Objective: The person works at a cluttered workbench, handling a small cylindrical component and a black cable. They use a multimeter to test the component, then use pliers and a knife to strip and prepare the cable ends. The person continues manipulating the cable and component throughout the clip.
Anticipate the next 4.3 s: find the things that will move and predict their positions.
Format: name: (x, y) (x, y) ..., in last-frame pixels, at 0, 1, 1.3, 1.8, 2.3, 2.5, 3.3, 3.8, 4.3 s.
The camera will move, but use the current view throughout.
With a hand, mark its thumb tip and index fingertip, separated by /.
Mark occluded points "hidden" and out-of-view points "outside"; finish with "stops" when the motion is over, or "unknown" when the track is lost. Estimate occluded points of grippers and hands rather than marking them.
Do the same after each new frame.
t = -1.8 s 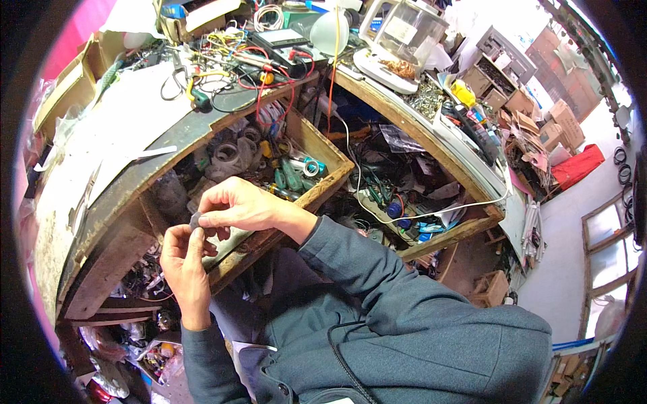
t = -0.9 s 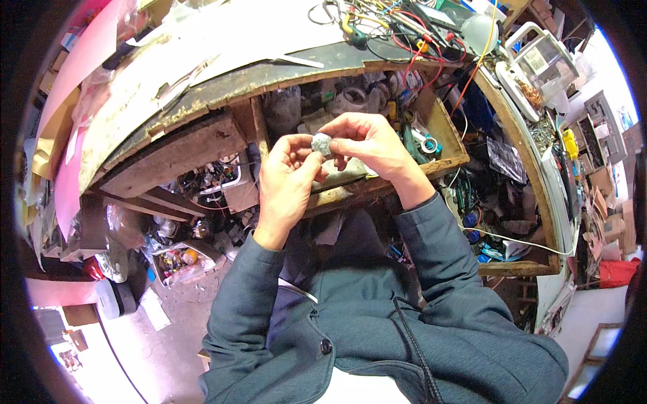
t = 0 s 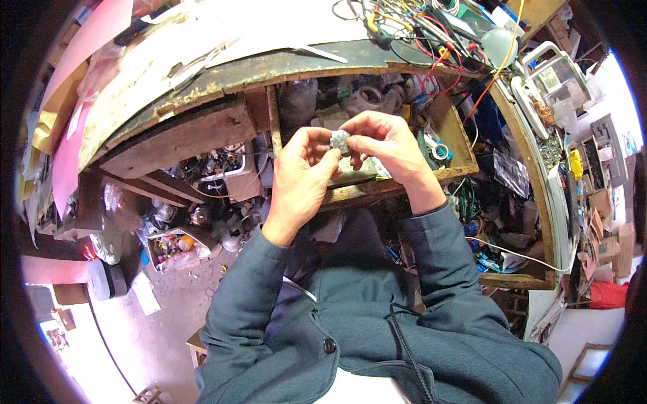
left hand: (340, 149)/(335, 139) (335, 147)/(327, 131) (332, 148)/(326, 129) (323, 147)/(326, 132) (327, 143)/(325, 132) (326, 143)/(324, 132) (322, 143)/(326, 133) (320, 145)/(326, 134) (320, 144)/(319, 132)
right hand: (348, 140)/(343, 135) (346, 151)/(342, 120) (346, 151)/(341, 118) (346, 152)/(340, 116) (344, 155)/(338, 120) (343, 153)/(337, 124) (342, 153)/(336, 130) (342, 153)/(337, 131) (334, 159)/(324, 132)

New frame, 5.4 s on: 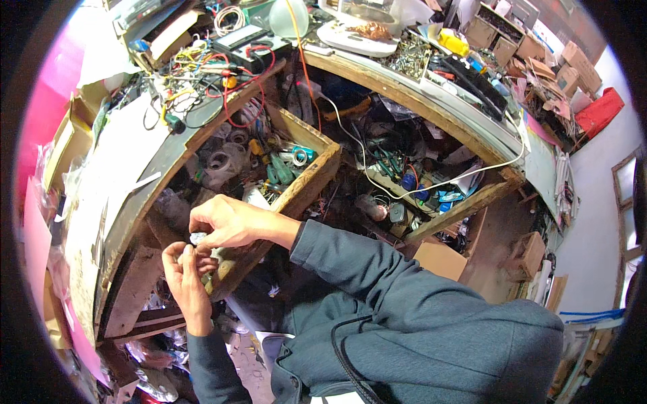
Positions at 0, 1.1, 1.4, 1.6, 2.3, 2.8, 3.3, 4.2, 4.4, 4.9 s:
small grey cylindrical component: (198, 239) (204, 239) (193, 216) (241, 175) (432, 61) (433, 63) (433, 63) hidden hidden hidden
left hand: (189, 246)/(190, 244) (232, 275)/(223, 267) (235, 267)/(226, 260) (234, 265)/(227, 257) (236, 266)/(228, 257) (236, 266)/(227, 257) (236, 266)/(228, 257) (241, 262)/(234, 252) (239, 259)/(233, 250) (229, 251)/(229, 247)
right hand: (202, 246)/(200, 230) (208, 245)/(203, 229) (202, 222)/(204, 206) (245, 181)/(250, 166) (437, 68)/(435, 54) (440, 70)/(434, 56) (442, 70)/(434, 61) (329, 121)/(327, 113) (260, 174)/(256, 167) (148, 176)/(148, 168)

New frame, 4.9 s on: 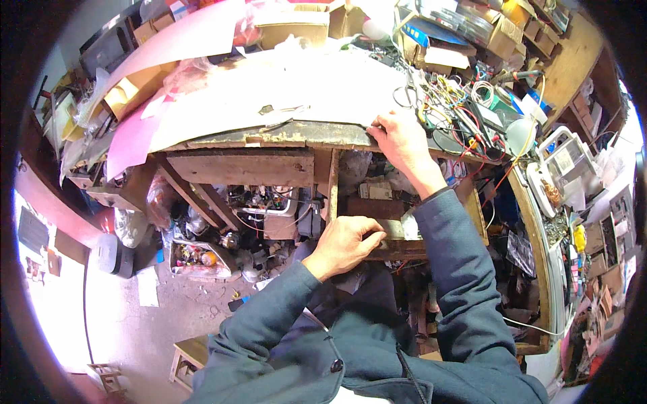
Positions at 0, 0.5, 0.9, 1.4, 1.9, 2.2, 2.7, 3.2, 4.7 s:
metal needle-nose pliers: (283, 114) (283, 114) (282, 109) (281, 103) (383, 115) (400, 115) stops
right hand: (373, 129)/(378, 125) (317, 137)/(317, 132) (265, 123)/(268, 122) (290, 110)/(276, 104) (384, 117)/(379, 106) (405, 123)/(403, 112) (425, 113)/(428, 112) (475, 194)/(471, 189) (448, 210)/(454, 207)

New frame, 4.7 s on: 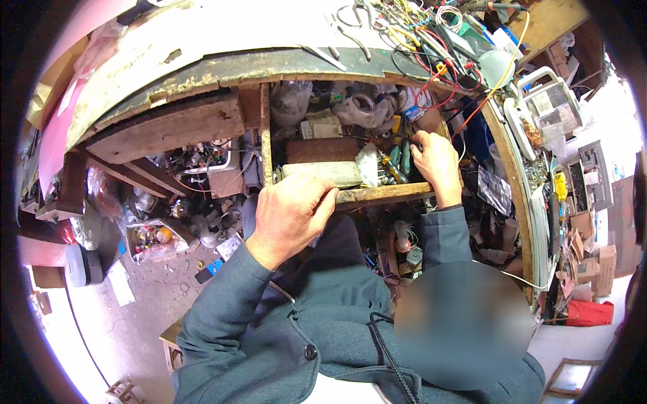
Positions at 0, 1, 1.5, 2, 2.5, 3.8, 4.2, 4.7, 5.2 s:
small clear plastic bag: (367, 165) (367, 165) (367, 165) (367, 165) (367, 165) (367, 165) (369, 167) (378, 168) (393, 139)
left hand: (331, 195)/(329, 190) (333, 191)/(333, 187) (335, 193)/(333, 190) (334, 193)/(331, 189) (334, 194)/(332, 189) (300, 180)/(309, 178) (314, 178)/(322, 170) (329, 179)/(331, 175) (312, 178)/(320, 175)
right hand: (413, 145)/(420, 142) (386, 130)/(386, 126) (432, 145)/(438, 143) (391, 160)/(402, 153) (426, 140)/(433, 139) (389, 155)/(391, 150) (385, 170)/(373, 150) (395, 159)/(398, 148) (398, 131)/(398, 124)

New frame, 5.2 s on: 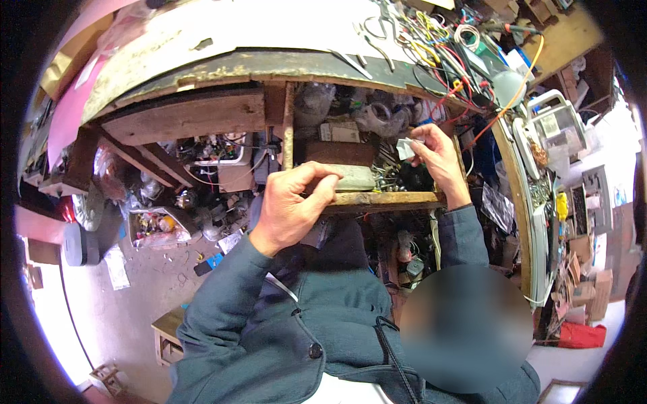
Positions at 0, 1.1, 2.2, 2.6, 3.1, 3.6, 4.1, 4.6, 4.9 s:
small clear plastic bag: (406, 148) (389, 169) (389, 174) (388, 172) (387, 173) (394, 162) stops
left hand: (331, 179)/(338, 176) (343, 194)/(343, 190) (343, 193)/(340, 189) (341, 189)/(338, 184) (328, 158)/(324, 156) (337, 149)/(320, 151) stops
right hand: (411, 142)/(411, 135) (395, 172)/(390, 164) (392, 174)/(392, 167) (391, 169)/(395, 164) (393, 171)/(395, 166) (406, 88)/(406, 83) outside outside outside

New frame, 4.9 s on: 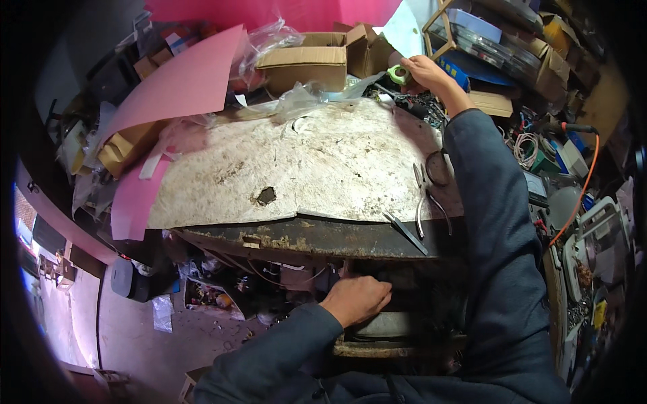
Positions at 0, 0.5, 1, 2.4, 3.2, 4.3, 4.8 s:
green plastic ring-shaped part: (398, 74) (535, 176) (449, 379) hidden hidden hidden hidden
left hand: (390, 297)/(379, 296) (398, 288)/(385, 285) (387, 282)/(377, 274) (385, 288)/(371, 286) (392, 283)/(381, 279) stops
right hand: (397, 61)/(397, 72) (531, 125)/(513, 134) (452, 374)/(447, 374) (417, 370)/(420, 365) (477, 211)/(485, 207) (452, 183)/(453, 178) (417, 261)/(423, 259)

